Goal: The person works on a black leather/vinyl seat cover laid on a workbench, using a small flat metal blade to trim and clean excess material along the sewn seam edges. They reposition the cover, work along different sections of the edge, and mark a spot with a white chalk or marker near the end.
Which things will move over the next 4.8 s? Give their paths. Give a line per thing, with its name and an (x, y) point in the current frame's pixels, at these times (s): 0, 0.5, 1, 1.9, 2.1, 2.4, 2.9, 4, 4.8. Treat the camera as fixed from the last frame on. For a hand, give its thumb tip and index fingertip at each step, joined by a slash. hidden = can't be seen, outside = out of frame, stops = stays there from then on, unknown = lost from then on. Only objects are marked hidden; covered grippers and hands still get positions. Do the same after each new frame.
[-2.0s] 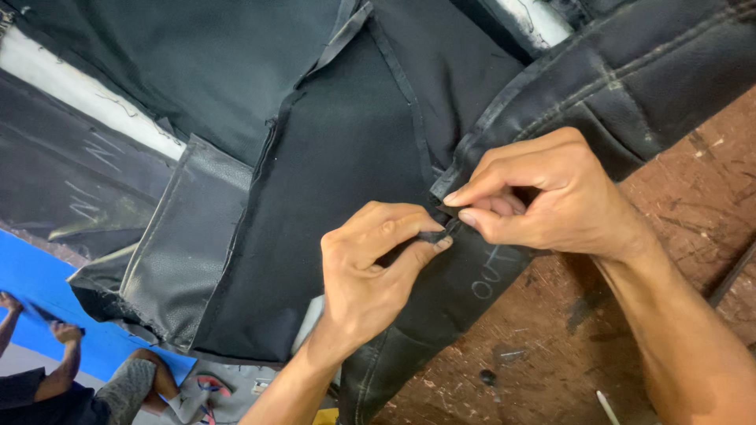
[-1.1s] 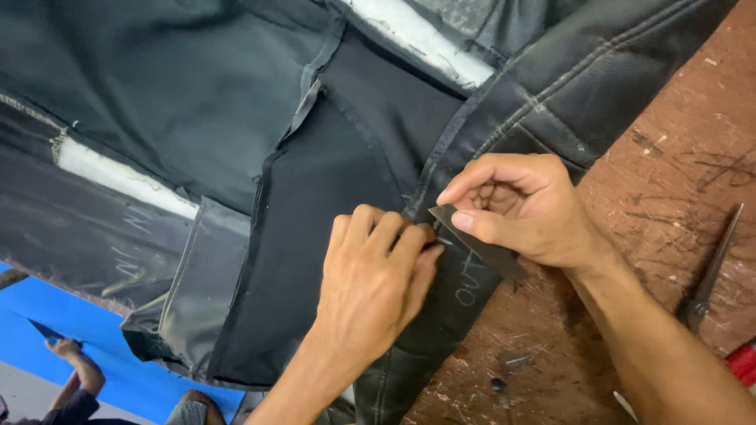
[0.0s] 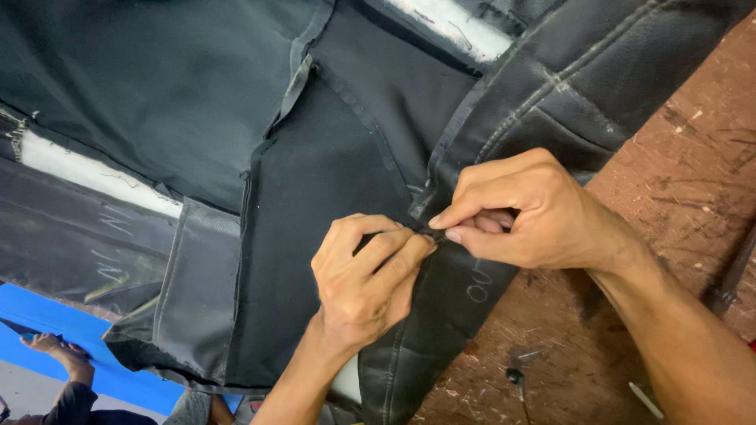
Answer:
flat metal cutter blade: (439, 235) (437, 233) (439, 234) (437, 235) (440, 237) (438, 237) (495, 230) (433, 234) (427, 238)
left hand: (425, 252)/(427, 238) (422, 248)/(421, 237) (423, 254)/(428, 238) (423, 253)/(430, 237) (420, 253)/(429, 238) (418, 254)/(429, 241) (423, 251)/(430, 225) (415, 239)/(416, 233) (407, 251)/(413, 235)
right hand: (455, 231)/(440, 226) (453, 232)/(440, 227) (455, 235)/(442, 227) (453, 236)/(441, 226) (453, 240)/(441, 230) (451, 242)/(438, 232) (473, 207)/(461, 188) (444, 237)/(438, 226) (440, 240)/(431, 230)

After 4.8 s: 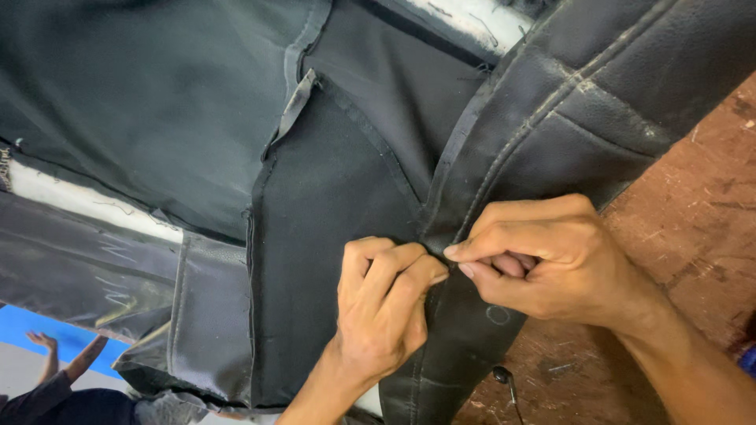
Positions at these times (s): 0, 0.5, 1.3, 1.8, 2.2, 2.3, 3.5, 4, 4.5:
flat metal cutter blade: (451, 263) (458, 258) (517, 297) (502, 287) (450, 266) (449, 266) (452, 270) (446, 271) (460, 270)
left hand: (429, 277)/(435, 262) (431, 273)/(437, 265) (444, 272)/(440, 252) (422, 284)/(433, 266) (421, 297)/(439, 262) (421, 296)/(436, 263) (426, 295)/(439, 273) (434, 294)/(437, 279) (433, 299)/(446, 290)
right hand: (466, 264)/(455, 256) (474, 262)/(465, 250) (503, 265)/(493, 241) (473, 255)/(466, 244) (464, 265)/(455, 258) (462, 265)/(453, 258) (465, 271)/(454, 264) (460, 270)/(452, 268) (473, 273)/(461, 268)

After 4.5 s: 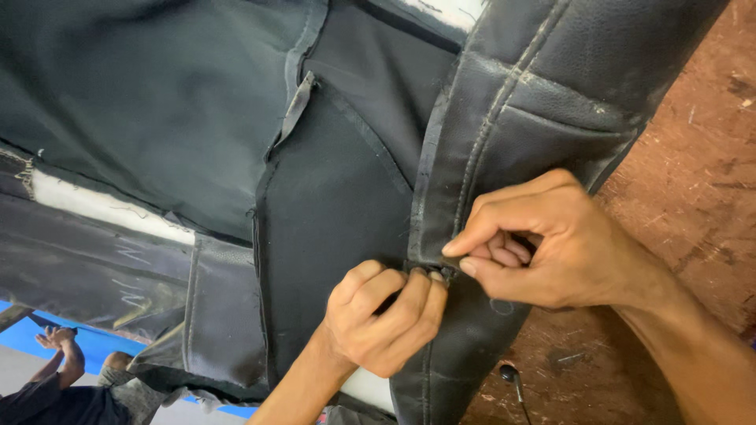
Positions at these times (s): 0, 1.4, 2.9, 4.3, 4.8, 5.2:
black leather seat cover: (319, 187) (312, 193) (301, 196) stops
flat metal cutter blade: (452, 262) (491, 298) (445, 274) stops
left hand: (427, 292)/(439, 282) (432, 288)/(437, 273) (437, 280)/(428, 268) (441, 286)/(428, 272) stops
right hand: (465, 264)/(452, 259) (460, 262)/(452, 255) (459, 270)/(451, 269) (454, 277)/(449, 271) (462, 276)/(455, 272) (453, 270)/(449, 268)

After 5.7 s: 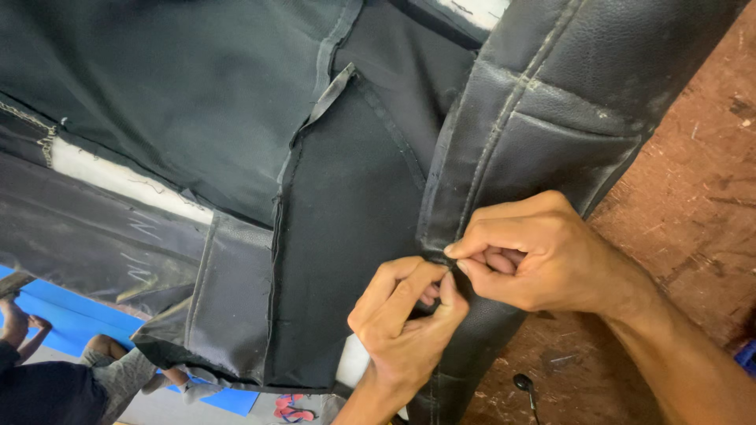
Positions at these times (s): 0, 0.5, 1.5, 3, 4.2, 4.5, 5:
black leather seat cover: (328, 175) (329, 176) (334, 178) (328, 178) (251, 28) (295, 47) (408, 93)
flat metal cutter blade: (452, 261) (509, 281) (460, 271) (551, 268) (461, 289) (447, 287) (434, 281)
left hand: (450, 272)/(440, 265) (457, 292)/(463, 255) (450, 278)/(448, 274) (445, 315)/(448, 298) (458, 271)/(466, 259) (465, 269)/(478, 258) (485, 257)/(494, 253)
right hand: (464, 263)/(453, 256) (484, 251)/(476, 243) (473, 274)/(460, 270) (540, 239)/(524, 220) (499, 271)/(515, 259) (488, 276)/(506, 267) (468, 261)/(486, 259)

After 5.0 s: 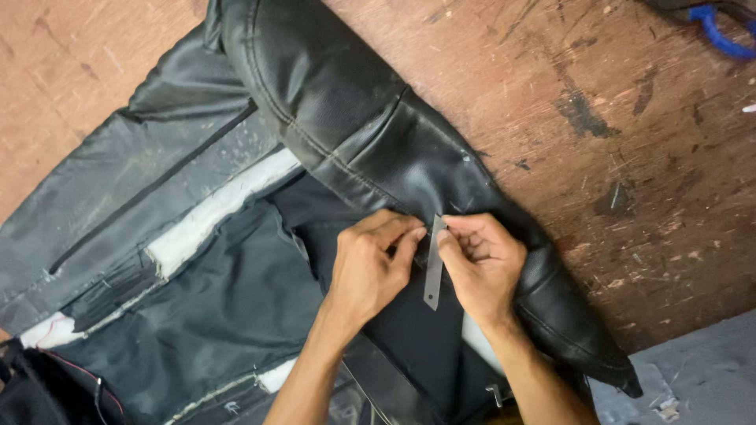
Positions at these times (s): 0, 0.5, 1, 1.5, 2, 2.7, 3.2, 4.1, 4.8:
black leather seat cover: (289, 230) (297, 218) (295, 218) (297, 220) (294, 220) (300, 214) (293, 217) stops
flat metal cutter blade: (435, 263) (430, 261) (424, 259) (419, 256) (416, 255) (443, 257) (431, 260) (413, 260) (407, 258)
left hand: (415, 231)/(419, 223) (418, 229)/(419, 223) (415, 228)/(414, 220) (410, 231)/(413, 224) (410, 228)/(415, 225) (424, 240)/(424, 222) (416, 241)/(412, 225) (401, 234)/(409, 235) (401, 229)/(410, 233)
right hand: (441, 233)/(445, 221) (438, 232)/(442, 220) (435, 232)/(439, 219) (434, 234)/(442, 223) (431, 234)/(439, 224) (463, 230)/(470, 218) (449, 235)/(458, 227) (428, 238)/(439, 228) (422, 239)/(433, 232)

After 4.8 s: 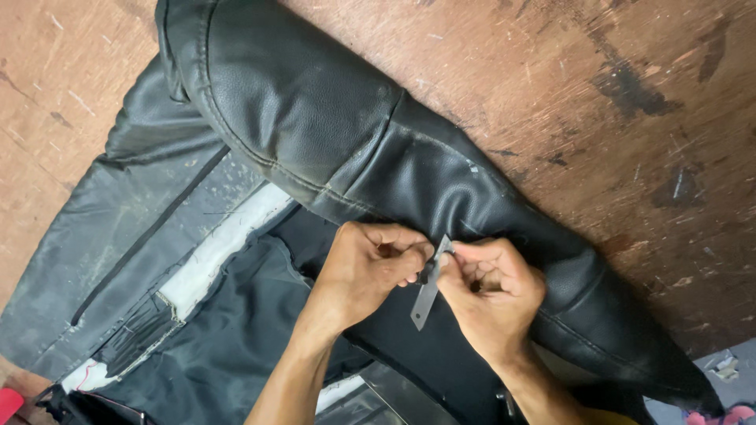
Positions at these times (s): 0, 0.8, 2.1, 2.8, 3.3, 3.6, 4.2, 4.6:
black leather seat cover: (298, 250) (295, 250) (290, 250) (286, 250) (283, 247) stops
flat metal cutter blade: (431, 283) (432, 286) (422, 274) (403, 273) (407, 271) (420, 292) (396, 266) (400, 258)
left hand: (420, 254)/(431, 255) (409, 260)/(421, 252) (374, 242)/(383, 233) (374, 244)/(382, 231) (352, 228)/(359, 228) (355, 225)/(345, 204) (365, 233)/(356, 212) (341, 230)/(327, 210)
right hand: (445, 259)/(457, 251) (444, 259)/(454, 246) (441, 247)/(451, 234) (417, 244)/(430, 235) (424, 242)/(433, 230) (448, 263)/(463, 251) (411, 235)/(422, 225) (418, 226)/(426, 213)

